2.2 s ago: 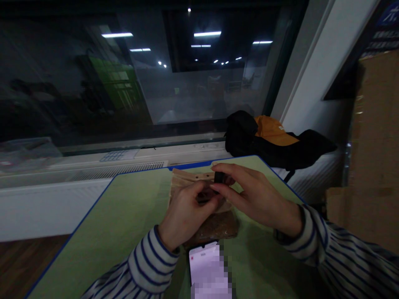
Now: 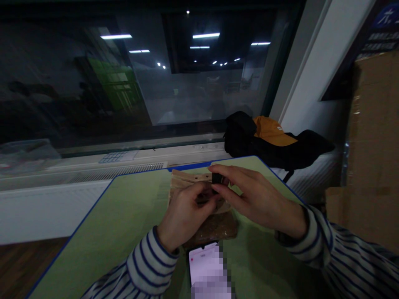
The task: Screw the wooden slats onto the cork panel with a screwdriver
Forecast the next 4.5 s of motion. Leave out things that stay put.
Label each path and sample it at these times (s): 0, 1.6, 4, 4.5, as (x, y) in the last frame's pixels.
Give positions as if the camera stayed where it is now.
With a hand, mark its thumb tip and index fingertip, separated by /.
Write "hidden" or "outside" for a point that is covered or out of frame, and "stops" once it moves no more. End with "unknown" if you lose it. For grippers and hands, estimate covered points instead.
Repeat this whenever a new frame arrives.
left hand: (215, 196)/(217, 194) (195, 215)/(199, 216) (204, 218)/(211, 213) (209, 217)/(219, 211)

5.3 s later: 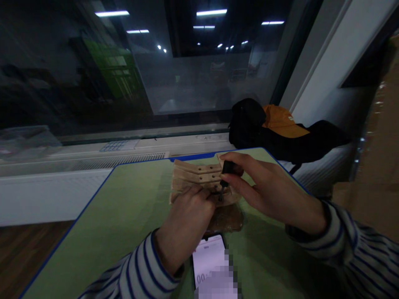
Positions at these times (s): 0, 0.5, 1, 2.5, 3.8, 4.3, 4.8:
left hand: (211, 208)/(217, 205) (216, 200)/(219, 200) (222, 188)/(222, 184) (220, 189)/(223, 188) stops
right hand: (228, 179)/(220, 159) (227, 179)/(218, 161) (226, 182)/(214, 165) stops

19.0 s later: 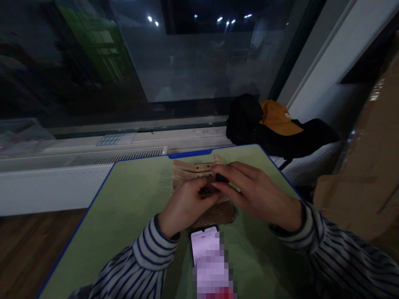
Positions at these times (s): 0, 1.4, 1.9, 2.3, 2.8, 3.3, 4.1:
left hand: (218, 191)/(219, 188) (215, 192)/(218, 195) (214, 191)/(217, 198) (215, 192)/(218, 199) (213, 189)/(214, 189) (215, 191)/(217, 192) (214, 191)/(217, 192)

